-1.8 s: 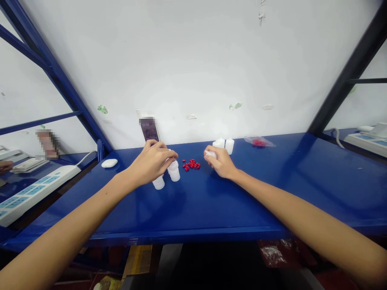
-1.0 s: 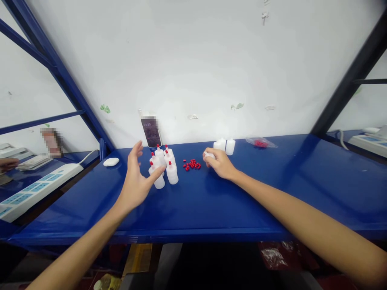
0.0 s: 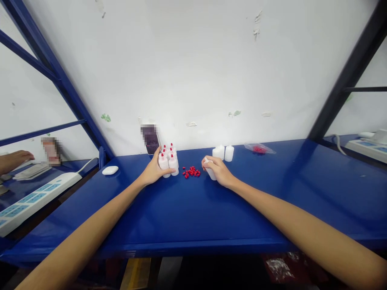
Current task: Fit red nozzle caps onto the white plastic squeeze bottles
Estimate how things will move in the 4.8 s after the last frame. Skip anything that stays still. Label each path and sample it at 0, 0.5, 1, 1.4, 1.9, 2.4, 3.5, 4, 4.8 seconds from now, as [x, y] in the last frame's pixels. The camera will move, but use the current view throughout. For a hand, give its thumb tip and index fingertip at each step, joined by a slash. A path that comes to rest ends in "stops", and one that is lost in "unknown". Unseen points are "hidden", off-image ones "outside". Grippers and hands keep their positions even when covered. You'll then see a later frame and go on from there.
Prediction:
white squeeze bottle: [210, 169] [209, 169] [209, 162] [208, 164] [207, 166] [206, 169] [205, 178] [207, 173] [209, 169]
left hand: [174, 170]/[161, 146] [135, 143]/[141, 139] [200, 197]/[203, 197] [196, 178]/[199, 173] [197, 178]/[200, 177] [199, 180]/[201, 183] [197, 181]/[202, 181] [167, 149]/[166, 148] [188, 180]/[190, 177]
right hand: [205, 164]/[205, 168] [203, 165]/[203, 168] [202, 164]/[202, 158] [201, 165]/[201, 164] [200, 168]/[200, 166] [200, 171]/[201, 170] [194, 181]/[205, 185] [196, 174]/[200, 179] [197, 169]/[207, 176]

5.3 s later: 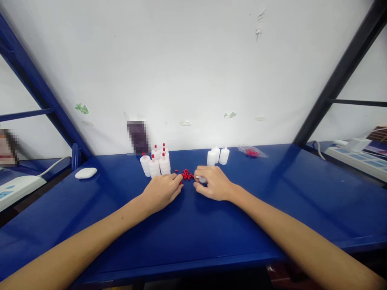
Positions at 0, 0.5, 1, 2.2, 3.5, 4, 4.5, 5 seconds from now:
white squeeze bottle: [203, 180] [198, 186] [201, 183] [188, 180] [186, 184] [178, 185] [166, 189] [168, 189]
left hand: [182, 184]/[180, 183] [187, 188]/[189, 185] [181, 189]/[179, 192] [178, 180]/[179, 177] [179, 185]/[184, 179] [173, 185]/[166, 193] [169, 179]/[165, 183] [172, 177]/[173, 177]
right hand: [196, 183]/[202, 185] [195, 191]/[200, 192] [197, 186]/[202, 188] [184, 182]/[186, 183] [180, 183]/[181, 181] [179, 176]/[181, 175] [186, 182]/[182, 178] [185, 184]/[180, 179]

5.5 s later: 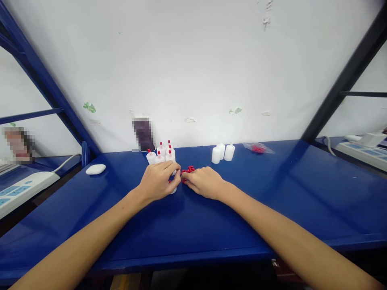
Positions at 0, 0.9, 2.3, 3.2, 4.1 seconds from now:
white squeeze bottle: [173, 185] [173, 186] [172, 186] [172, 188] [193, 191]
small red nozzle cap: hidden [185, 170] [171, 175] [183, 171] hidden
left hand: [178, 171]/[178, 173] [184, 174]/[187, 171] [173, 176]/[169, 179] [180, 173]/[183, 170] [190, 186]/[182, 189]
right hand: [187, 182]/[185, 179] [181, 175]/[184, 174] [189, 180]/[187, 175] [189, 171]/[179, 166] [187, 185]/[175, 166]

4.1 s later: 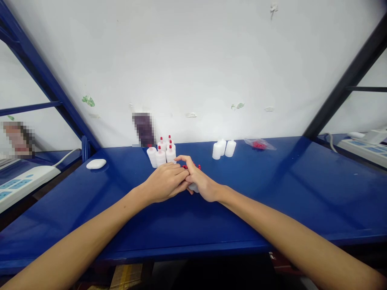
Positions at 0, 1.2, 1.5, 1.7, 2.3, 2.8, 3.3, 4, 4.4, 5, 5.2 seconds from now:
white squeeze bottle: [193, 186] [193, 186] [186, 187] [187, 186] [191, 182] hidden hidden [170, 181] [163, 176] [163, 176] [158, 174]
small red nozzle cap: hidden hidden hidden hidden hidden hidden hidden [168, 171] [161, 170] [161, 170] [157, 167]
left hand: [190, 181]/[182, 183] [185, 183]/[183, 189] [178, 177]/[173, 186] [175, 173]/[171, 182] [183, 175]/[180, 180] [188, 182]/[182, 183] [182, 176]/[181, 176] [176, 171]/[172, 172] [201, 206]/[200, 206] [194, 184]/[197, 186] [188, 180]/[192, 177]
right hand: [187, 180]/[175, 161] [185, 174]/[175, 164] [177, 177]/[173, 177] [173, 182]/[178, 191] [184, 168]/[186, 181] [182, 181]/[181, 175] [183, 175]/[178, 168] [223, 141]/[219, 132] [220, 133]/[222, 127] [213, 139]/[211, 139] [210, 142]/[208, 141]

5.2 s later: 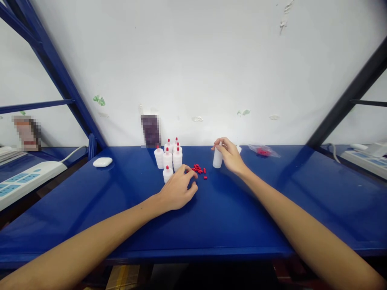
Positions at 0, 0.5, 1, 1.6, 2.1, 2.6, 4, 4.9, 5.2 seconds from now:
white squeeze bottle: [218, 157] [219, 159] [213, 163] [207, 168] [206, 170] [205, 174] [207, 165] [208, 170] [207, 171]
small red nozzle cap: hidden hidden [194, 179] [197, 169] [197, 168] [193, 176] hidden [199, 166] [198, 169]
left hand: [195, 183]/[198, 179] [193, 180]/[198, 173] [192, 180]/[196, 181] [195, 172]/[200, 167] [195, 171]/[198, 169] [199, 179]/[203, 179] [181, 168]/[180, 168] [200, 171]/[199, 167] [198, 174]/[199, 168]
right hand: [217, 145]/[215, 145] [218, 148]/[212, 152] [209, 156]/[207, 159] [199, 170]/[198, 169] [196, 174]/[199, 174] [194, 177]/[206, 183] [197, 164]/[201, 163] [201, 165]/[203, 172] [197, 169]/[201, 174]

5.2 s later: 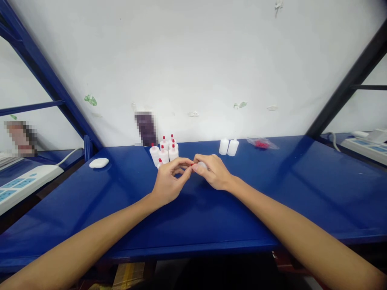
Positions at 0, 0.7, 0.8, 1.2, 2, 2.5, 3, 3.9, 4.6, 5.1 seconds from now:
white squeeze bottle: [202, 167] [202, 172] [202, 172] [204, 165] [208, 155] [202, 166] hidden hidden [205, 177] [202, 178]
left hand: [193, 170]/[194, 165] [193, 176]/[198, 174] [194, 177]/[197, 176] [156, 151]/[152, 156] [183, 177]/[190, 169] [193, 172]/[195, 170] [194, 174]/[196, 174] [185, 172]/[186, 169] [190, 169]/[191, 169] [197, 174]/[200, 172]
right hand: [192, 166]/[197, 171] [190, 174]/[200, 177] [190, 175]/[199, 178] [188, 166]/[199, 173] [206, 154]/[203, 158] [198, 170]/[201, 173] [191, 174]/[197, 180] [206, 175]/[203, 173] [191, 168]/[190, 171] [194, 170]/[187, 171]

